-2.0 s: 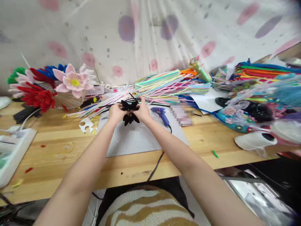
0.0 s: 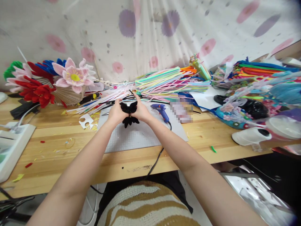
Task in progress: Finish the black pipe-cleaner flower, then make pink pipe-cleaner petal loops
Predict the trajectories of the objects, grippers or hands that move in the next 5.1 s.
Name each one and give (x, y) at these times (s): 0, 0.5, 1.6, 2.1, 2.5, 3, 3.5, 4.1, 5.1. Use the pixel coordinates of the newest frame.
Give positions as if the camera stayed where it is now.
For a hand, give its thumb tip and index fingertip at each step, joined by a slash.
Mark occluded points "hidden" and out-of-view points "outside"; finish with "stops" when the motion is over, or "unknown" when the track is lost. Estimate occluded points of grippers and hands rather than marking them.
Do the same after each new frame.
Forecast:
black pipe-cleaner flower: (129, 114) (129, 112) (128, 111) (128, 109) (128, 109) (128, 108) (127, 108) stops
left hand: (128, 115)/(122, 101) (128, 112)/(125, 101) (127, 110)/(121, 102) (125, 107)/(121, 101) (125, 112)/(120, 101) (124, 110)/(119, 102) (123, 112)/(123, 112) stops

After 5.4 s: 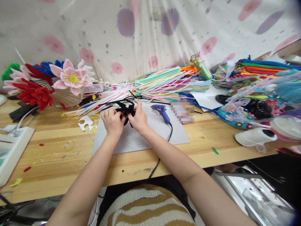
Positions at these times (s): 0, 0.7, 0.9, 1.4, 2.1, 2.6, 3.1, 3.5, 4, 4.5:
black pipe-cleaner flower: (126, 111) (125, 114) (125, 114) (121, 128) (102, 119) (104, 120) (109, 117) stops
white-handled scissors: hidden hidden hidden (120, 108) (120, 108) (128, 113) (135, 123) stops
left hand: (123, 115)/(123, 116) (103, 110)/(102, 110) (97, 110)/(95, 110) (114, 126)/(117, 121) (95, 124)/(96, 123) (97, 120)/(97, 119) (101, 118)/(101, 120) stops
right hand: (130, 113)/(134, 100) (130, 112)/(136, 101) (129, 112)/(134, 101) (124, 125)/(122, 115) (126, 108)/(122, 104) (132, 116)/(132, 113) (137, 127)/(140, 122) stops

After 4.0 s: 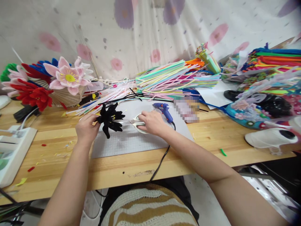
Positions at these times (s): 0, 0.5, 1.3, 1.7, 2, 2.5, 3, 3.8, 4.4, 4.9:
black pipe-cleaner flower: (110, 118) (108, 118) (107, 118) (107, 118) (107, 118) (108, 118) (108, 118) (105, 105) (111, 111) (113, 122)
white-handled scissors: (134, 122) (134, 122) (132, 121) (133, 120) (131, 121) (132, 120) (134, 119) (142, 119) (141, 114) (150, 116)
left hand: (100, 119)/(101, 120) (99, 120)/(99, 120) (98, 120)/(98, 120) (99, 119)/(99, 121) (99, 119)/(99, 120) (99, 120)/(99, 121) (100, 119)/(100, 120) (89, 104)/(93, 104) (110, 121)/(108, 119) (108, 120)/(107, 118)
right hand: (137, 126)/(140, 120) (138, 126)/(141, 121) (136, 125)/(139, 120) (137, 125)/(140, 119) (136, 125)/(139, 119) (137, 124)/(139, 118) (139, 123)/(141, 118) (144, 121)/(148, 120) (146, 114)/(143, 110) (140, 125)/(123, 124)

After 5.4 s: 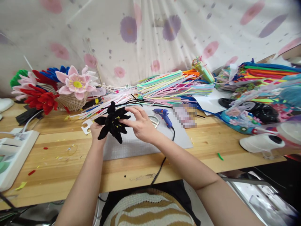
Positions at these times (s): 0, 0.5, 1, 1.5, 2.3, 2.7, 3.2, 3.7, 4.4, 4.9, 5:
black pipe-cleaner flower: (113, 122) (111, 123) (111, 119) (111, 115) (118, 128) (117, 129) (118, 129) (123, 126) (123, 129) (123, 127) (124, 126)
right hand: (134, 124)/(119, 122) (130, 124)/(118, 124) (121, 124)/(110, 122) (129, 115)/(125, 114) (126, 126)/(124, 126) (124, 126)/(123, 126) (124, 126)/(124, 127) (130, 125)/(129, 126) (129, 126)/(128, 128) (126, 122)/(126, 123) (127, 121)/(127, 122)

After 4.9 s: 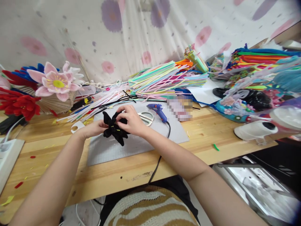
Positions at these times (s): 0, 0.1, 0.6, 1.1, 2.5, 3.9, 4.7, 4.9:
left hand: (113, 131)/(113, 132) (114, 130)/(116, 128) (115, 129)/(116, 128) (113, 131)/(114, 128) (106, 131)/(111, 127) (109, 128)/(109, 129) (111, 127)/(112, 125) (111, 127)/(112, 125)
right hand: (117, 122)/(117, 122) (118, 121)/(118, 122) (122, 120)/(120, 120) (126, 121)/(125, 123) (124, 123)/(123, 125) (123, 124)/(122, 125) (127, 127)/(121, 131) (127, 126)/(120, 131)

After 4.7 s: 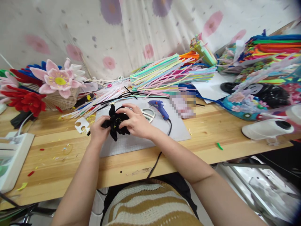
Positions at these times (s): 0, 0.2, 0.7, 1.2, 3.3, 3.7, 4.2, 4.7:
black pipe-cleaner flower: (116, 122) (116, 123) (110, 122) (110, 122) (113, 121) (93, 109) (102, 107) (101, 115)
left hand: (112, 123)/(112, 122) (112, 123)/(112, 122) (110, 121)/(109, 122) (112, 121)/(110, 120) (109, 126)/(107, 122) (99, 120)/(95, 119) (110, 111)/(110, 112) (113, 111)/(116, 114)
right hand: (126, 124)/(120, 128) (126, 123)/(120, 127) (122, 123)/(111, 125) (120, 123)/(111, 127) (134, 114)/(125, 117) (142, 115)/(135, 115) (115, 127)/(118, 128) (121, 124)/(122, 127)

